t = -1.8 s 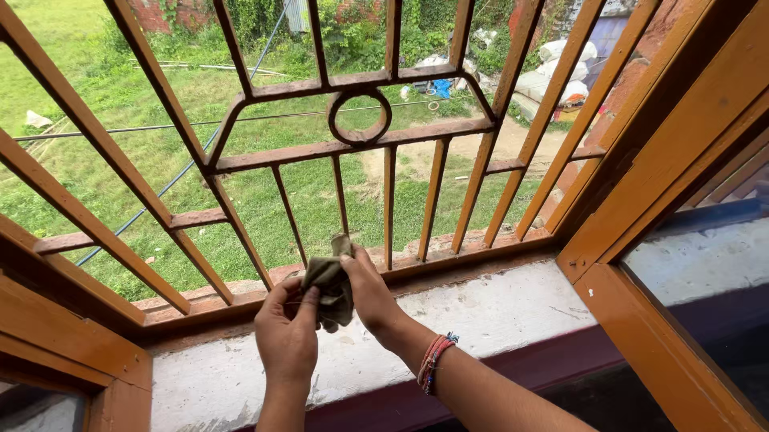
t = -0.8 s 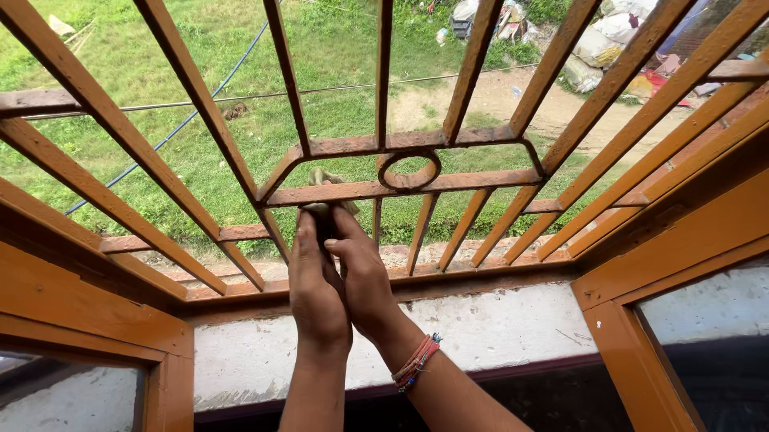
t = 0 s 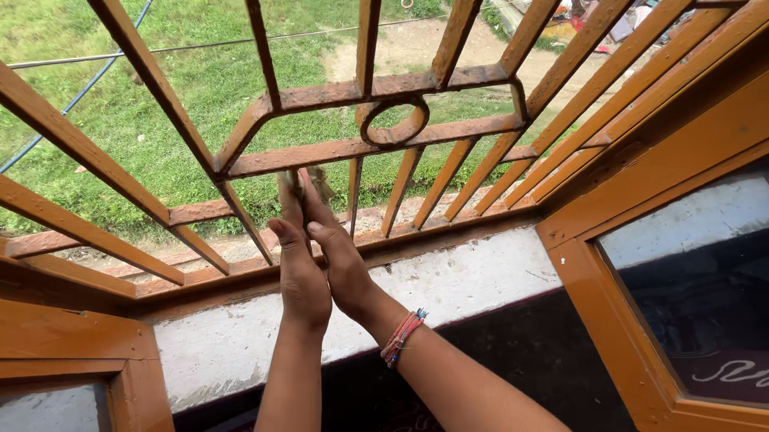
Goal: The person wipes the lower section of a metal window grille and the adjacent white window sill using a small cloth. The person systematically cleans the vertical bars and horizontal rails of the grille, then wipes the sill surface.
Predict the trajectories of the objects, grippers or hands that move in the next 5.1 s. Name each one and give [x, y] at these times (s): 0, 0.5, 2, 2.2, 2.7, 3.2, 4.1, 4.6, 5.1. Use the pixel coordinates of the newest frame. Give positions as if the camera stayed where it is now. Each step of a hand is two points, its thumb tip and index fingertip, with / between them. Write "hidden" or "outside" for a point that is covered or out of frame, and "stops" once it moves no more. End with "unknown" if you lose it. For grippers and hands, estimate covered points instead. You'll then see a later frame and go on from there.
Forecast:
small olive green cloth: [305, 190] [298, 182] [295, 203] [290, 186] [293, 198] [290, 196] [302, 227] [300, 242] [304, 243]
left hand: [272, 224]/[286, 178] [270, 227]/[281, 175] [270, 222]/[291, 194] [267, 221]/[287, 176] [262, 205]/[286, 180] [268, 209]/[281, 177] [307, 240]/[308, 222] [312, 269]/[307, 245] [307, 270]/[308, 249]
right hand: [317, 227]/[303, 178] [319, 221]/[305, 174] [322, 210]/[295, 193] [318, 203]/[293, 180] [314, 203]/[293, 184] [307, 208]/[289, 183] [312, 249]/[299, 224] [329, 271]/[321, 239] [323, 267]/[321, 238]

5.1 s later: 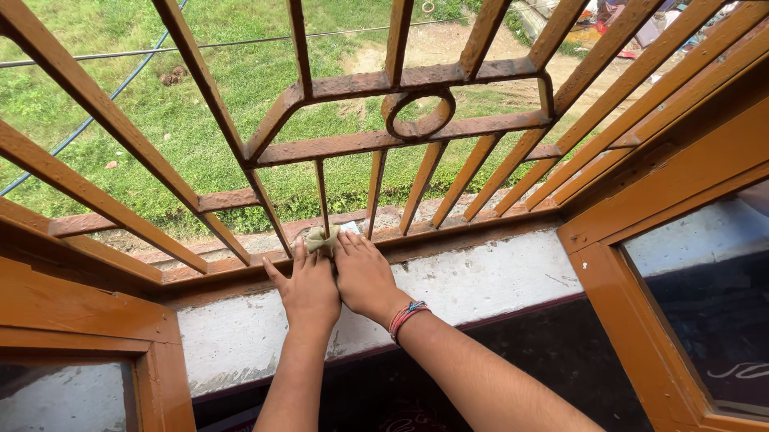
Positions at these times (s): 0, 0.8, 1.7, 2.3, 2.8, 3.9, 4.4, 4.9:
small olive green cloth: [321, 241] [324, 245] [253, 196] [244, 157] [245, 160] [265, 183] [268, 218] [276, 223]
left hand: [323, 268]/[324, 248] [330, 267]/[330, 251] [227, 206]/[206, 196] [220, 185]/[219, 135] [208, 197]/[217, 146] [241, 222]/[273, 183] [239, 244]/[267, 214] [251, 232]/[286, 209]
right hand: [339, 266]/[337, 237] [341, 267]/[337, 240] [288, 184]/[290, 180] [281, 187]/[248, 171] [262, 200]/[239, 178] [280, 206]/[256, 188] [285, 217]/[269, 209] [292, 217]/[270, 213]

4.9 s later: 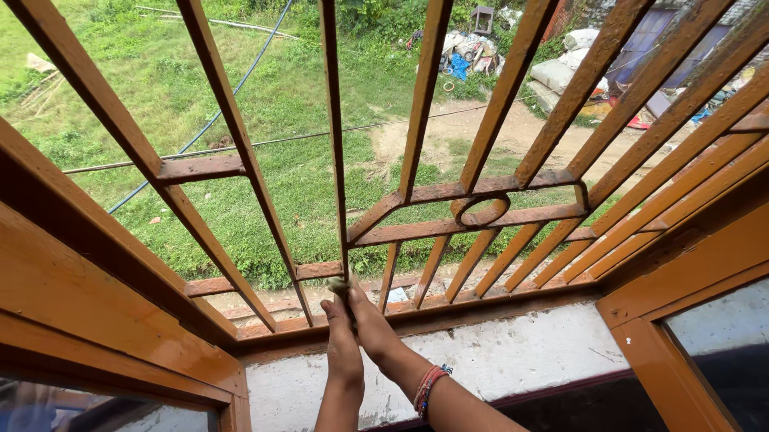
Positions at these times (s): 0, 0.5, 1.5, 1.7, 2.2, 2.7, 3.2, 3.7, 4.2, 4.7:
small olive green cloth: [340, 290] [343, 296] [341, 277] [334, 287] [343, 312] [335, 311] [338, 315] [340, 318] [319, 303] [291, 293]
left hand: [323, 299]/[347, 278] [334, 307]/[359, 294] [320, 301]/[347, 274] [320, 300]/[345, 284] [335, 322]/[317, 291] [340, 324]/[334, 309] [339, 330]/[339, 314] [345, 333]/[340, 315] [312, 320]/[304, 304] [271, 296]/[259, 303]
right hand: [355, 286]/[333, 281] [357, 294]/[335, 297] [359, 285]/[331, 278] [351, 286]/[324, 290] [362, 324]/[361, 293] [357, 329]/[344, 303] [359, 331]/[348, 301] [359, 334]/[348, 303] [325, 312]/[328, 301] [304, 307]/[308, 280]

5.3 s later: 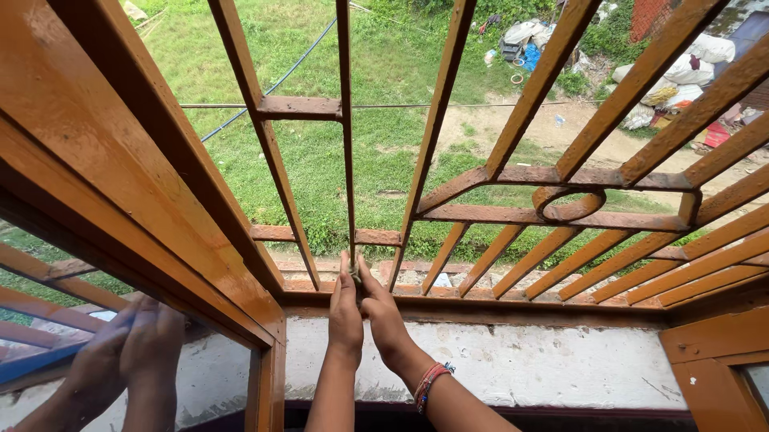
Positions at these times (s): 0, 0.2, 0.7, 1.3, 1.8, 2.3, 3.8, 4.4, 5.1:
small olive green cloth: [354, 276] [352, 272] [356, 272] [361, 251] [353, 247] [361, 259] [301, 279] stops
left hand: [337, 266]/[344, 250] [331, 265]/[346, 244] [344, 262]/[343, 245] [358, 264]/[345, 227] [350, 260]/[353, 237] [352, 264]/[355, 243] [310, 287]/[312, 284] [317, 290]/[313, 286] [308, 295]/[308, 293]
right hand: [363, 301]/[361, 254] [367, 300]/[357, 255] [362, 292]/[355, 252] [372, 266]/[367, 247] [361, 268]/[346, 255] [372, 276]/[351, 258] [381, 307]/[368, 291] [380, 317]/[370, 311] [381, 318]/[375, 314]

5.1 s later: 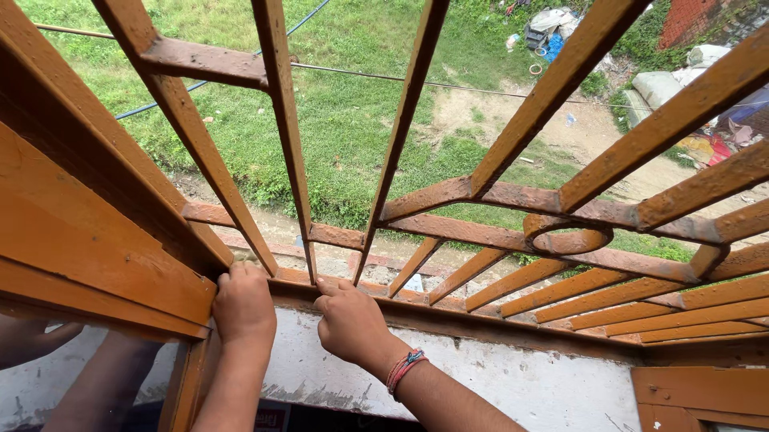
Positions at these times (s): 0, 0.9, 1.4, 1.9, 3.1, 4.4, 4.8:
small olive green cloth: [244, 260] [249, 254] [242, 257] [288, 257] [281, 260] [277, 265] [290, 279]
left hand: [252, 278]/[254, 275] [253, 268]/[255, 258] [261, 267]/[259, 262] [292, 271]/[286, 254] [284, 276]/[287, 265] [288, 275]/[290, 270] [284, 279]/[289, 271]

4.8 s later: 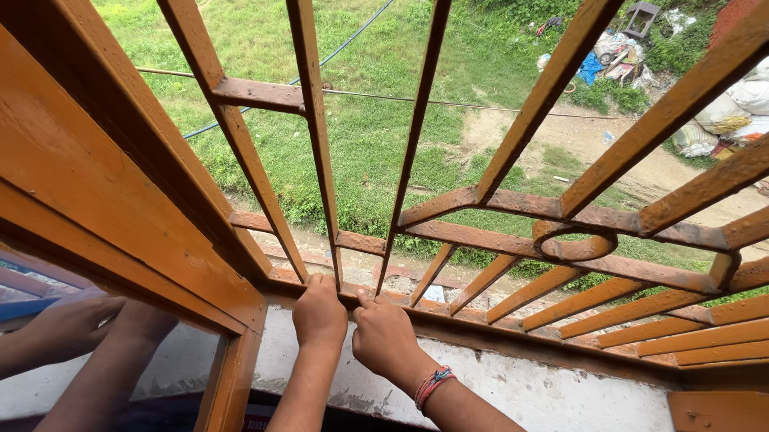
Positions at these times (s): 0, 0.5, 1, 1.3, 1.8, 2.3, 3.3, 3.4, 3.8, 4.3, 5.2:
small olive green cloth: [332, 291] [348, 309] [334, 292] [339, 290] [334, 294] [345, 302] [361, 299] [360, 300] [362, 305] stops
left hand: [327, 291]/[331, 284] [331, 302]/[335, 300] [357, 299]/[355, 288] [350, 304]/[354, 291] [359, 299]/[359, 291] [368, 305]/[371, 287] [388, 306]/[388, 297] stops
right hand: [366, 330]/[368, 327] [372, 332]/[371, 328] [396, 324]/[391, 296] [399, 322]/[392, 298] [399, 324]/[391, 295] [400, 321]/[394, 300] [436, 322]/[431, 308] [436, 324]/[429, 307] stops

